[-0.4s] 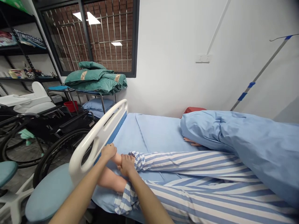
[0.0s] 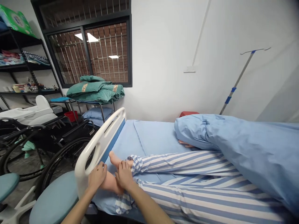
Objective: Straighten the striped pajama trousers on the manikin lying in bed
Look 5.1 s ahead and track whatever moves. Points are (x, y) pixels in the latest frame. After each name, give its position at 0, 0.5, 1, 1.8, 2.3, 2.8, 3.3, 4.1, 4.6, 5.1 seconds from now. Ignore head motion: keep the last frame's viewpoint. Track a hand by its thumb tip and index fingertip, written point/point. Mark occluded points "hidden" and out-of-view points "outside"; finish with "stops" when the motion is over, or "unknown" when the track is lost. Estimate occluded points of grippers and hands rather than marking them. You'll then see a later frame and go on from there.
left hand: (106, 165)/(104, 166) (106, 167)/(105, 169) (108, 165)/(106, 168) (104, 170)/(103, 171) (108, 165)/(106, 168) (105, 172)/(101, 170) (105, 168)/(101, 171) (106, 165)/(105, 167) (98, 167)/(102, 170) (109, 168)/(110, 170)
right hand: (116, 173)/(119, 165) (117, 197)/(118, 180) (117, 195)/(118, 181) (117, 196)/(118, 182) (117, 196)/(119, 181) (117, 197)/(118, 181) (117, 196)/(118, 181) (117, 195)/(119, 181) (115, 190)/(117, 176) (118, 171)/(119, 161)

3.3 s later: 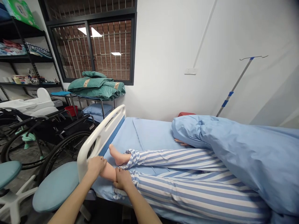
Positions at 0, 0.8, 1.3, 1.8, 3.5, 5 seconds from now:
manikin's right foot: (118, 156) (118, 156) (118, 156) (115, 151) stops
left hand: (105, 158)/(101, 161) (106, 155)/(105, 158) (99, 157)/(102, 160) (108, 159)/(109, 162) unknown
right hand: (115, 184)/(117, 172) (115, 183)/(117, 171) (113, 178)/(115, 167) (117, 163)/(118, 154) stops

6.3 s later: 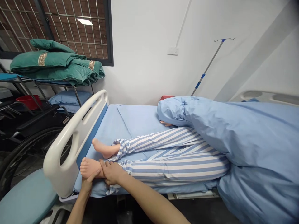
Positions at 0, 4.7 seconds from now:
left hand: (92, 161)/(94, 161) (120, 148)/(116, 145)

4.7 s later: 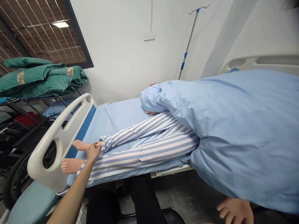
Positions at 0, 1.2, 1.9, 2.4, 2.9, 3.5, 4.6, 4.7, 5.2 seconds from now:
left hand: (100, 145)/(97, 143) (88, 149)/(86, 148) (101, 141)/(101, 141) (103, 139)/(103, 140) (101, 137)/(103, 138) (102, 132)/(105, 136) (106, 129)/(110, 133) (107, 129)/(110, 133) (112, 125)/(113, 129)

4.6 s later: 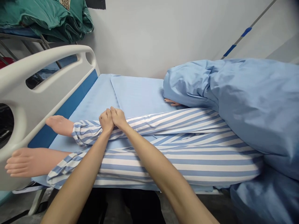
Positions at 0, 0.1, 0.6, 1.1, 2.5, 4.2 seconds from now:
blue and white striped pajama trousers: (166, 146) (165, 146) (169, 144) (163, 146) (169, 143) (178, 145)
left hand: (109, 109)/(113, 116) (110, 109)/(114, 117) (120, 105)/(121, 111) (126, 108)/(126, 115) (156, 102)/(157, 108) (192, 99)/(192, 105)
right hand: (111, 106)/(111, 115) (113, 107)/(114, 115) (128, 104)/(126, 114) (129, 105)/(129, 111) (163, 98)/(161, 106) (204, 93)/(195, 99)

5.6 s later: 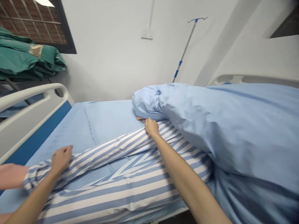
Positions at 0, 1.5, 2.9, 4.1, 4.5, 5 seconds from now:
blue and white striped pajama trousers: (131, 168) (129, 168) (135, 166) (146, 164) (149, 164) (138, 166)
left hand: (73, 148)/(70, 156) (83, 141)/(85, 148) (118, 130)/(118, 137) (146, 120)/(146, 125) (152, 121)/(153, 126) (96, 133)/(93, 140)
right hand: (146, 120)/(147, 123) (83, 138)/(84, 147) (120, 123)/(123, 132) (150, 115)/(147, 123) (163, 111)/(157, 118) (159, 115)/(157, 122)

